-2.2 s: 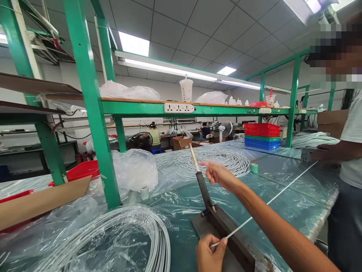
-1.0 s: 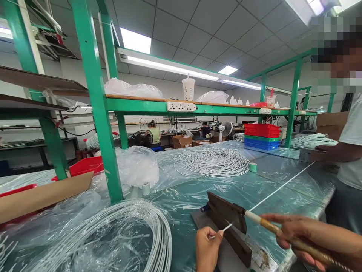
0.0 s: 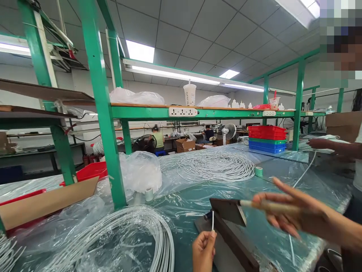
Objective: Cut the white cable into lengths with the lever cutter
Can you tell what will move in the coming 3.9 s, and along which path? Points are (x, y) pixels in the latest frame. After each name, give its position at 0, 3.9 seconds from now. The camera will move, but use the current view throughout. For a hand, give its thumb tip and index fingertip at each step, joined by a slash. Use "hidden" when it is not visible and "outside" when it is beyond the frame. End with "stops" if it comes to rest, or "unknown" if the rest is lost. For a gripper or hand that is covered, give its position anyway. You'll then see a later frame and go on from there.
long white cable: (213, 222) (228, 236)
left hand: (215, 229)/(217, 239) (220, 234)/(225, 257)

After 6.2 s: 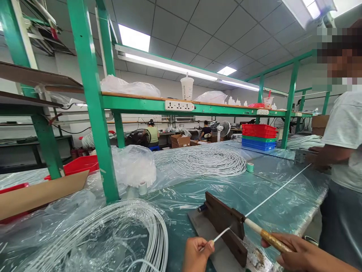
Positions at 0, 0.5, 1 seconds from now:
long white cable: (222, 234) (220, 233) (206, 218)
left hand: (214, 239)/(214, 256) (213, 235)/(214, 249) (202, 228)/(209, 236)
right hand: (276, 255)/(262, 245) (277, 263)/(264, 249) unknown

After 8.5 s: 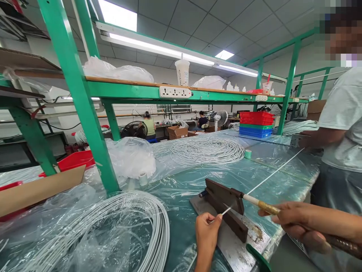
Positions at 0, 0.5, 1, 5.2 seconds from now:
cutter lever with blade and brass-coloured handle: (247, 198) (247, 197) (247, 196) (197, 155)
long white cable: (226, 212) (226, 214) (210, 200) hidden
left hand: (220, 213)/(216, 225) (221, 213)/(216, 226) (208, 205)/(208, 217) unknown

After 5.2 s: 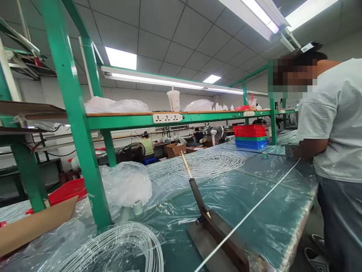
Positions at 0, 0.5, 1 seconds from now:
long white cable: hidden (227, 251) (225, 238)

